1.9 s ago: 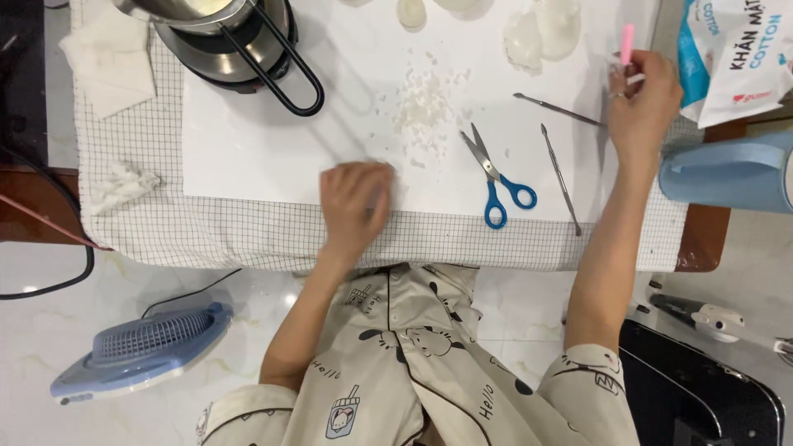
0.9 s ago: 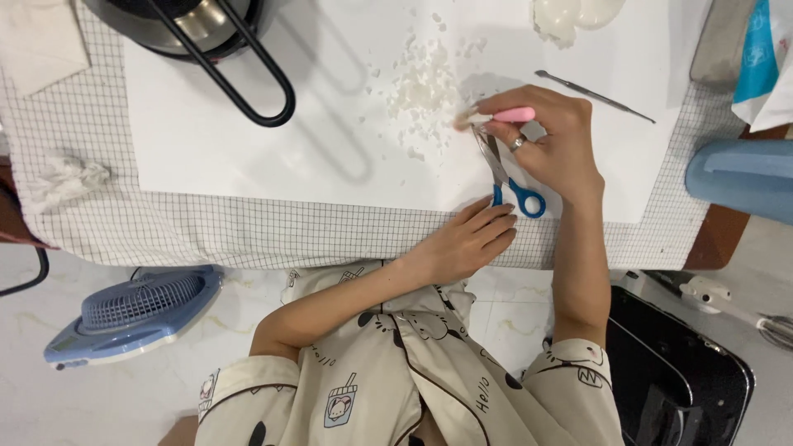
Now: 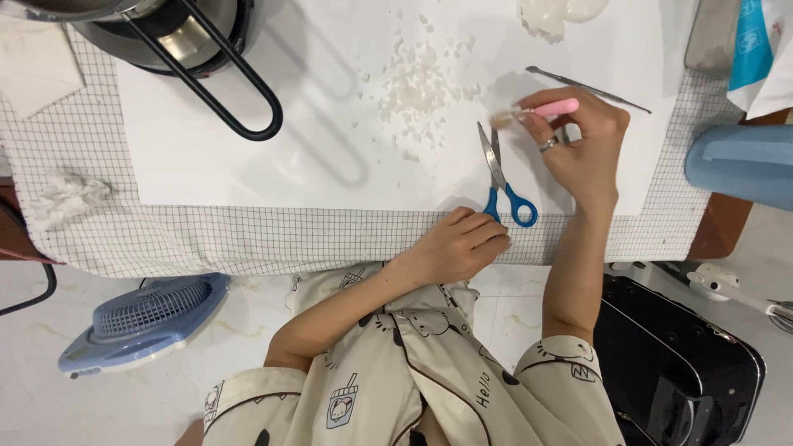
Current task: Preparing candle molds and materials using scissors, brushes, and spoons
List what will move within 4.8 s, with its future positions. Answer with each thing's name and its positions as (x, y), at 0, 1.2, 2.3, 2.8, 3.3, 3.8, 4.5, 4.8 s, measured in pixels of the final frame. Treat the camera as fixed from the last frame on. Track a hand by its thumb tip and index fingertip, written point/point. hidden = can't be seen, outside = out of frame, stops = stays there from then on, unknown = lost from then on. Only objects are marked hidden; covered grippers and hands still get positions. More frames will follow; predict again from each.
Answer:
pink-handled brush: (538, 111) (542, 159) (555, 162) (554, 159) (552, 161) (551, 163) (492, 159) (452, 148)
left hand: (504, 243)/(504, 241) (456, 217)/(446, 159) (463, 313)/(458, 312) (476, 252)/(473, 208) (478, 225)/(467, 152) (467, 249)/(479, 251) (411, 266)/(414, 254) (352, 227)/(357, 225)
right hand: (510, 116)/(522, 120) (528, 147)/(532, 155) (544, 152)/(546, 153) (545, 145)/(543, 152) (540, 149)/(543, 153) (541, 151)/(540, 154) (468, 162)/(477, 152) (432, 164)/(437, 157)

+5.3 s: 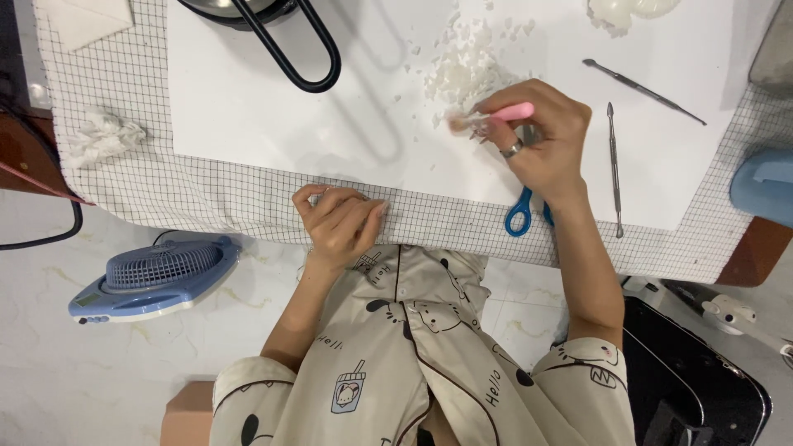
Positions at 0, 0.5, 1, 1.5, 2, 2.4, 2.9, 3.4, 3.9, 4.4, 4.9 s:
pink-handled brush: (494, 116) (465, 103) (505, 121) (524, 135) (596, 65) (594, 96) (563, 101) (591, 81) (627, 80) (632, 90) (559, 48)
right hand: (467, 127)/(474, 121) (443, 108)/(442, 107) (478, 127)/(485, 122) (501, 131)/(508, 124) (592, 66)/(586, 51) (586, 76)/(591, 79) (550, 108)/(558, 104) (578, 74)/(579, 80) (621, 76)/(611, 77) (614, 78)/(611, 88) (564, 43)/(557, 48)

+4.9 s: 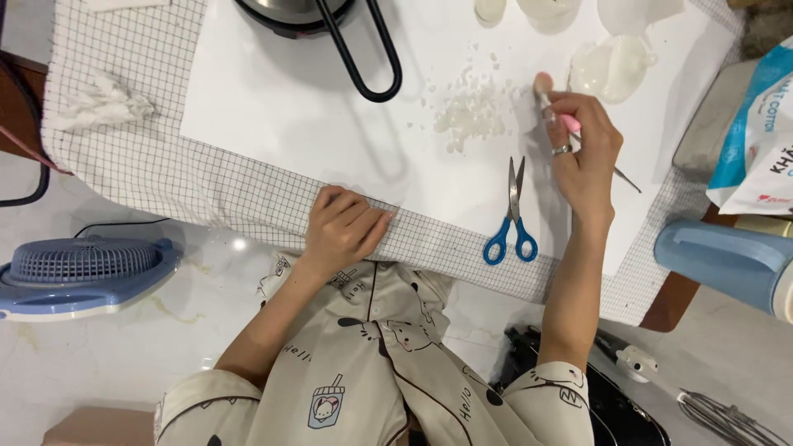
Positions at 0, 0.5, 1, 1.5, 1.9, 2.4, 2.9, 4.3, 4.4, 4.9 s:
pink-handled brush: (559, 111) (568, 81) (545, 51) (529, 69) (533, 59) (537, 54) (564, 39) (570, 43) (563, 50) (540, 57)
right hand: (564, 109)/(556, 112) (574, 70)/(563, 77) (556, 50)/(543, 54) (543, 50)/(529, 62) (537, 43)/(526, 61) (539, 43)/(525, 59) (582, 26)/(564, 39) (562, 39)/(562, 44) (548, 46)/(550, 51) (523, 45)/(515, 46)

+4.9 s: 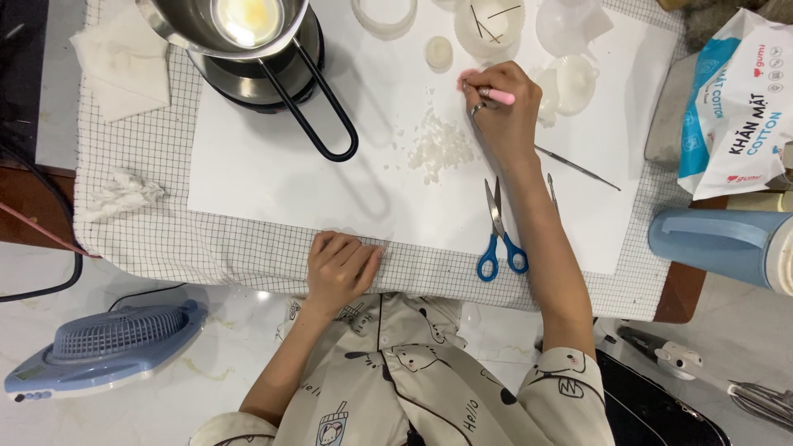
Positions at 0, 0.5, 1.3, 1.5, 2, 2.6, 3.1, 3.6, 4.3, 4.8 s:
pink-handled brush: (487, 90) (489, 94) (501, 90) (493, 96) (508, 97) (487, 98) (487, 98) (494, 97) (526, 95) (515, 93)
right hand: (471, 83)/(463, 86) (473, 84)/(465, 90) (474, 80)/(471, 80) (469, 83)/(465, 85) (476, 86)/(475, 96) (467, 92)/(473, 78) (470, 84)/(474, 82) (492, 89)/(480, 77) (519, 70)/(513, 87) (494, 76)/(487, 90)

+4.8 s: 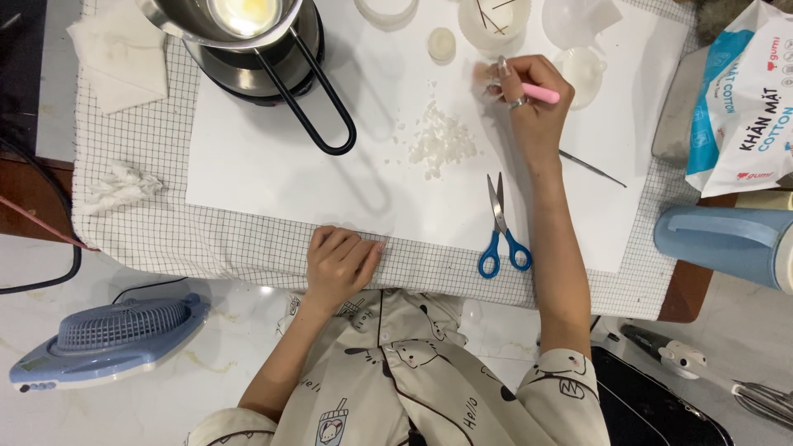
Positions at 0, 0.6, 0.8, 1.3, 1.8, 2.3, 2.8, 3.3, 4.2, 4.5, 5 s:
pink-handled brush: (518, 85) (449, 91) (473, 83) (463, 83) (396, 126) (441, 84) (446, 104) (449, 126) (480, 151) (479, 145) (446, 160)
right hand: (496, 68)/(490, 83) (448, 90)/(441, 81) (450, 79)/(448, 90) (453, 78)/(451, 89) (389, 126)/(388, 125) (429, 79)/(422, 85) (425, 97)/(426, 114) (430, 129)/(425, 135) (465, 160)/(458, 155) (469, 166)/(469, 165) (439, 175)/(434, 176)

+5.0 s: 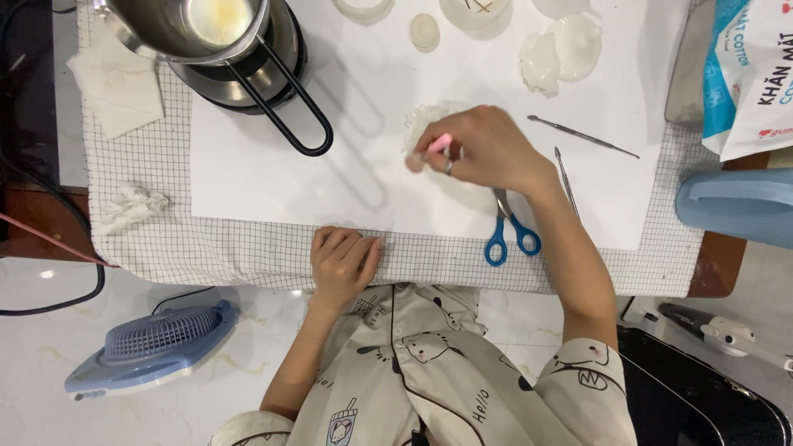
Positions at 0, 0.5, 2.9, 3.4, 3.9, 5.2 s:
pink-handled brush: (431, 150) (430, 123) (524, 171) (519, 184) (647, 116) (541, 145)
metal spoon: hidden hidden hidden hidden outside (356, 163)
pile of white wax flakes: (426, 121) (423, 133) (437, 134) stops
left hand: (379, 238)/(375, 244) (378, 238)/(375, 244) outside unknown
right hand: (426, 166)/(421, 168) (421, 142)/(417, 141) (515, 168)/(515, 170) (507, 186)/(508, 183) (582, 151)/(579, 133) (534, 133)/(527, 134)

